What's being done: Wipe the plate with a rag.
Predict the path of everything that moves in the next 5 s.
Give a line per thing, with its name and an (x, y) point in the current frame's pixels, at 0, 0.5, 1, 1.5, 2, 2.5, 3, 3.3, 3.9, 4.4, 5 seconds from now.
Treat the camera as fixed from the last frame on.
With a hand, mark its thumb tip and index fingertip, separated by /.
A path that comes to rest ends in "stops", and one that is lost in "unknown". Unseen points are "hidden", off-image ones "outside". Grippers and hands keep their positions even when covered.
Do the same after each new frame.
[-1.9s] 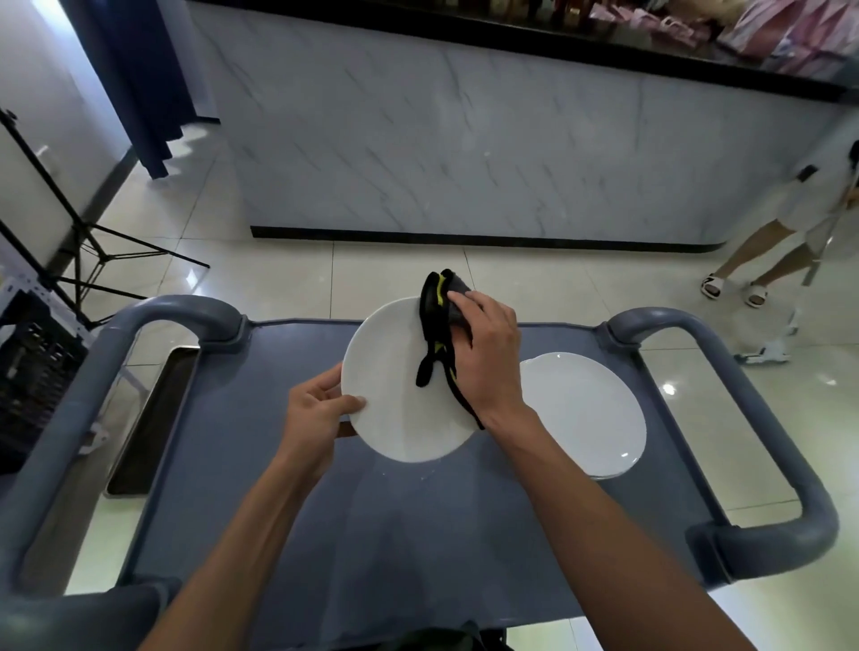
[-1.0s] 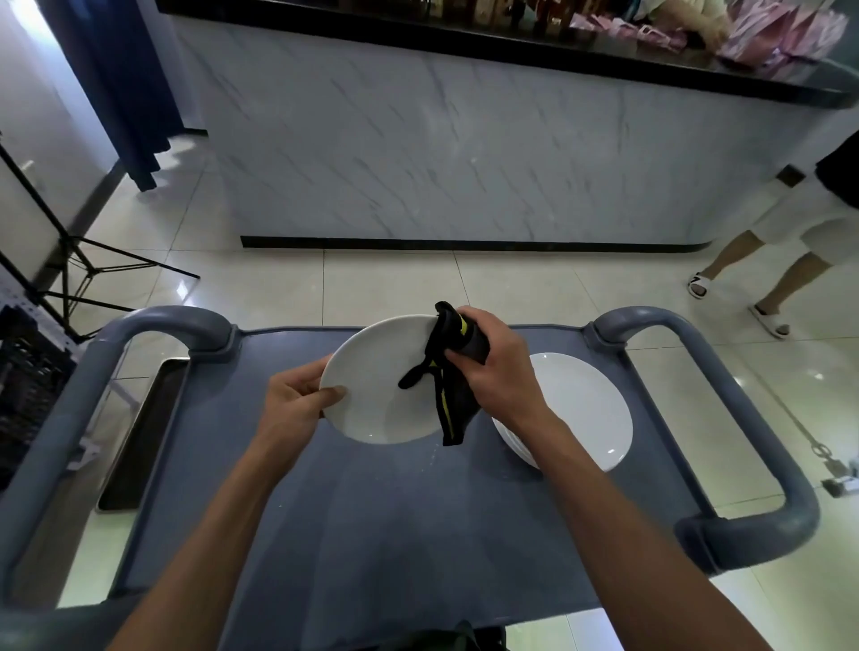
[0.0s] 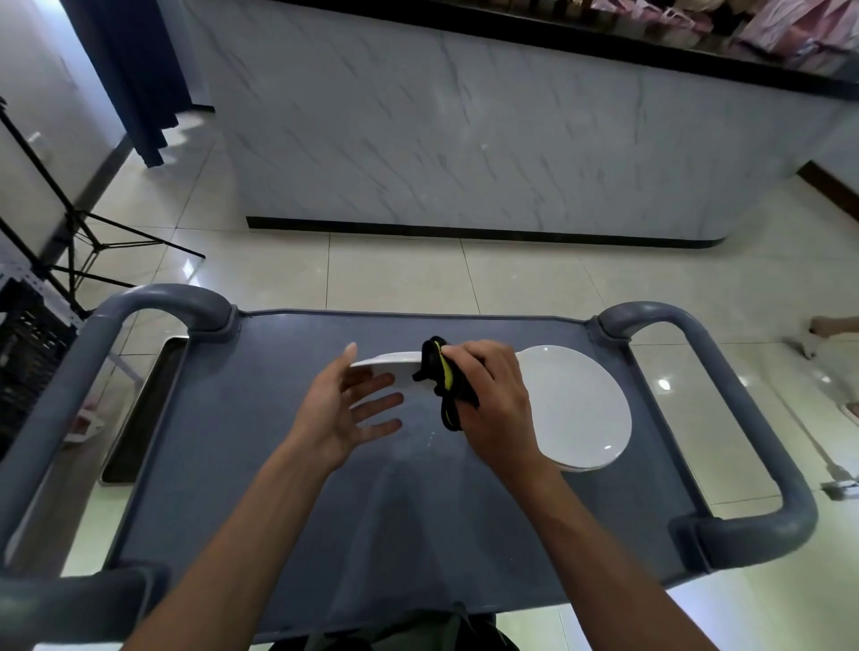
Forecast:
white round plate: (400, 362) (411, 388) (401, 350) (419, 346) (419, 378) (418, 373) (404, 362) (386, 340) (391, 308) (512, 322) (567, 377)
black rag with yellow trim: (444, 377) (447, 426) (435, 432) (415, 403) (405, 349) (406, 369) (444, 335) (457, 355) (423, 367) (581, 359) (661, 388)
left hand: (360, 348)/(380, 372) (367, 391)/(377, 388) (364, 371)/(368, 353) (386, 377)/(393, 360) (389, 383)/(395, 364) (384, 380)/(393, 362) (360, 371)/(368, 346) (337, 357)/(344, 339) (363, 331)/(366, 310) (500, 324)/(513, 320) (570, 415)/(601, 405)
right hand: (463, 370)/(455, 346) (458, 420)/(451, 395) (441, 430)/(437, 390) (419, 382)/(420, 350) (413, 347)/(416, 313) (419, 371)/(409, 344) (462, 317)/(439, 285) (473, 334)/(453, 303) (437, 393)/(428, 349) (613, 352)/(599, 325) (703, 382)/(693, 353)

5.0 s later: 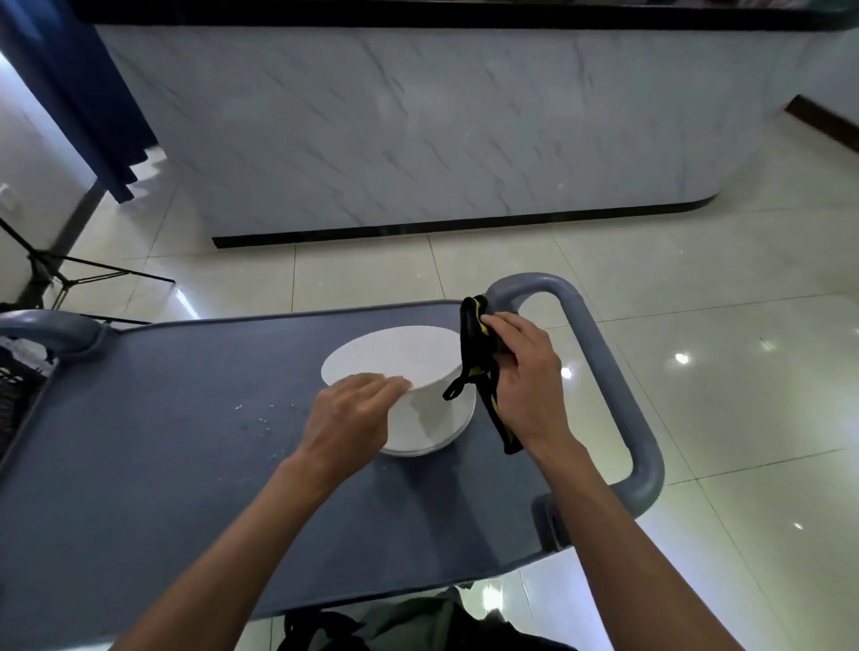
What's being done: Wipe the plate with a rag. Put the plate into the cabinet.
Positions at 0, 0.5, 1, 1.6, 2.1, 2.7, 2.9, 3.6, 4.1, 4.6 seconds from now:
white round plate: (396, 360) (404, 383) (398, 387) (411, 386) (411, 386) (411, 386) (411, 386) (404, 387) (399, 386) (397, 383)
black rag with yellow trim: (481, 361) (472, 373) (450, 372) (274, 404) (232, 445) (249, 442) stops
left hand: (371, 399)/(400, 385) (410, 437)/(420, 427) (413, 445)/(420, 434) (259, 407)/(254, 379) (206, 441)/(209, 420) (275, 385)/(280, 369) (326, 375)/(324, 359) (365, 383)/(364, 360) (369, 395)/(353, 355) (369, 392)/(350, 353)
right hand: (501, 350)/(492, 320) (495, 360)/(480, 332) (470, 358)/(455, 331) (275, 390)/(252, 362) (228, 430)/(214, 410) (309, 390)/(314, 363) (394, 390)/(412, 357) (438, 395)/(474, 366) (424, 395)/(474, 364) (421, 392)/(470, 358)

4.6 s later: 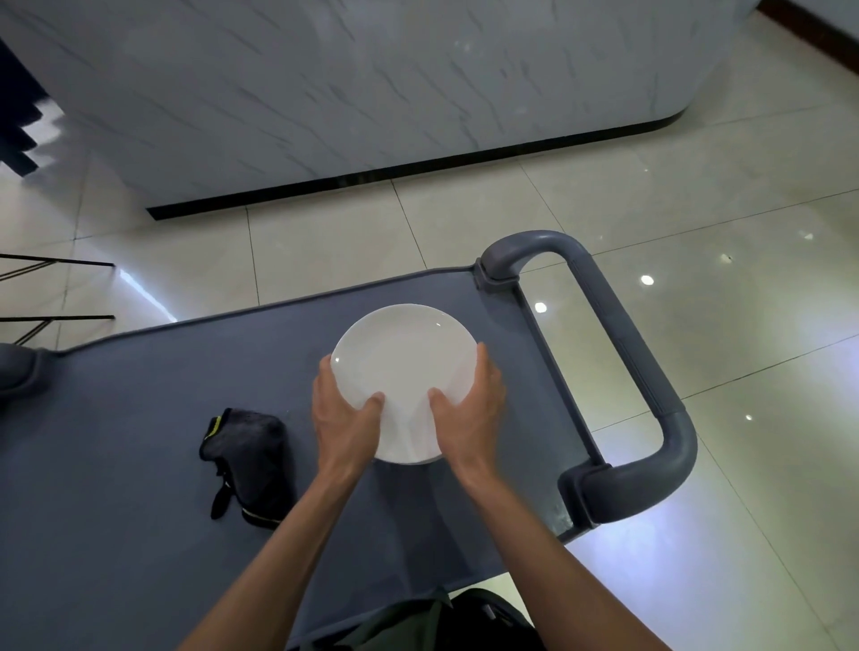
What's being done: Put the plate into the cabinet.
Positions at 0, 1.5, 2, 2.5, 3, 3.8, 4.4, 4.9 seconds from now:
white round plate: (405, 381) (598, 418) outside outside hidden hidden hidden hidden
left hand: (376, 396)/(348, 356) (565, 409)/(541, 329) outside outside unknown
right hand: (435, 389)/(484, 344) (613, 444)/(720, 425) outside outside unknown

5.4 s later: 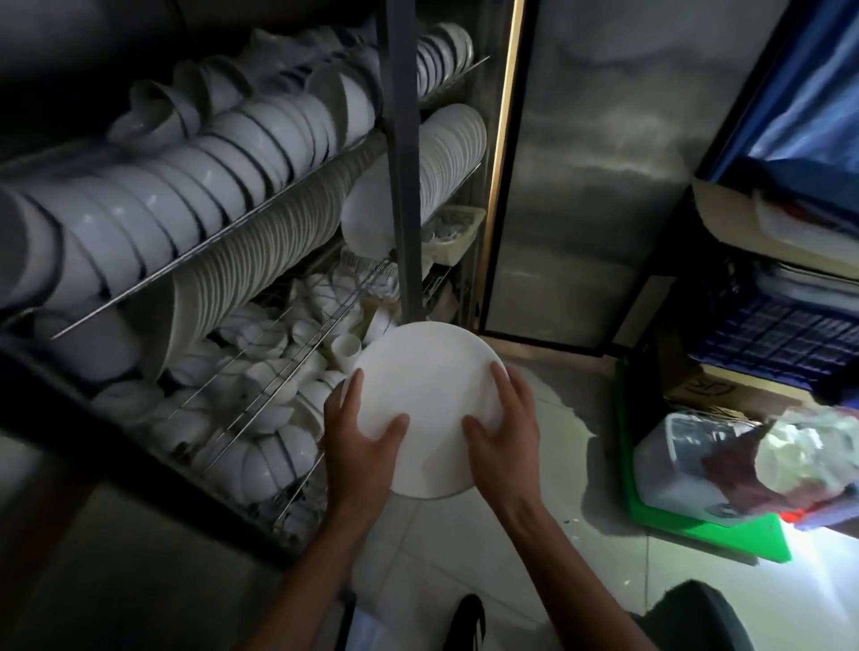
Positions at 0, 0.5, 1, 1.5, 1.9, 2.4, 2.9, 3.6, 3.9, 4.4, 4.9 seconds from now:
white round plate: (429, 408) (419, 325) (355, 279) (342, 259) (341, 249) (334, 253) (335, 257) (329, 262) stops
left hand: (402, 416)/(358, 368) (395, 333)/(354, 298) (336, 288)/(294, 272) (331, 271)/(301, 258) (355, 263)/(338, 245) (352, 267)/(330, 246) (349, 277)/(329, 255) (346, 287)/(329, 271) (345, 286)/(330, 273) (353, 289)/(348, 279) (359, 306)/(359, 297)
right hand: (471, 419)/(494, 362) (448, 322)/(471, 280) (374, 260)/(384, 223) (366, 235)/(361, 191) (364, 228)/(356, 191) (354, 232)/(342, 199) (356, 241)/(342, 199) (349, 243)/(347, 201) (349, 242)/(352, 196) (366, 260)/(360, 219) (389, 283)/(379, 259)

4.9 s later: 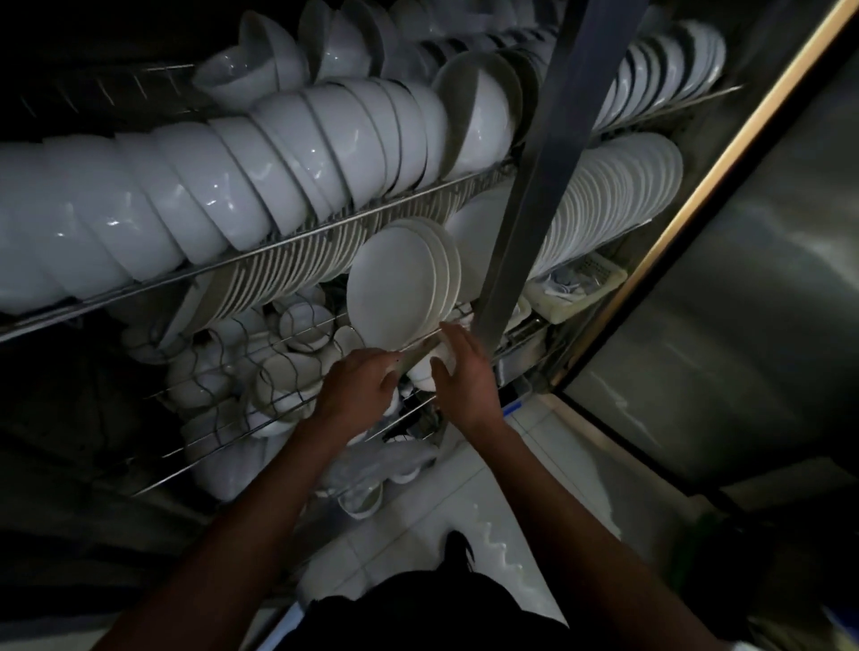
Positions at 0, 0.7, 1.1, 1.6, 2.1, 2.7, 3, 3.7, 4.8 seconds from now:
left hand: (389, 372)/(398, 356) (400, 427)/(404, 401) (244, 554)/(242, 513) outside unknown
right hand: (437, 361)/(441, 325) (448, 425)/(435, 402) (298, 510)/(278, 487) outside unknown

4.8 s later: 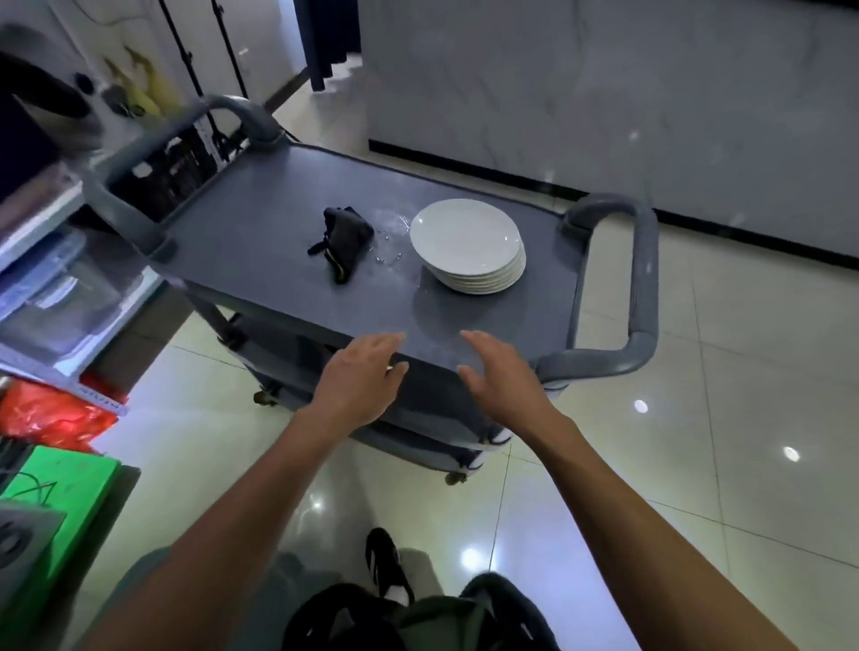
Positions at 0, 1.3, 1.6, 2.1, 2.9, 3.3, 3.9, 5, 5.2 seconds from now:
small stack of white plates: (464, 238) (465, 243) (465, 240) (469, 238) (478, 237) (484, 225) (507, 229) outside outside
left hand: (403, 361)/(399, 330) (438, 241)/(438, 216) (435, 238)/(444, 215) (436, 240)/(449, 220) (453, 235)/(459, 214) (459, 221)/(460, 191) (486, 219)/(494, 186) outside outside
right hand: (460, 366)/(464, 330) (489, 248)/(521, 229) (486, 248)/(521, 231) (491, 249)/(525, 235) (506, 242)/(538, 230) (513, 225)/(537, 217) (535, 237)/(577, 229) outside outside

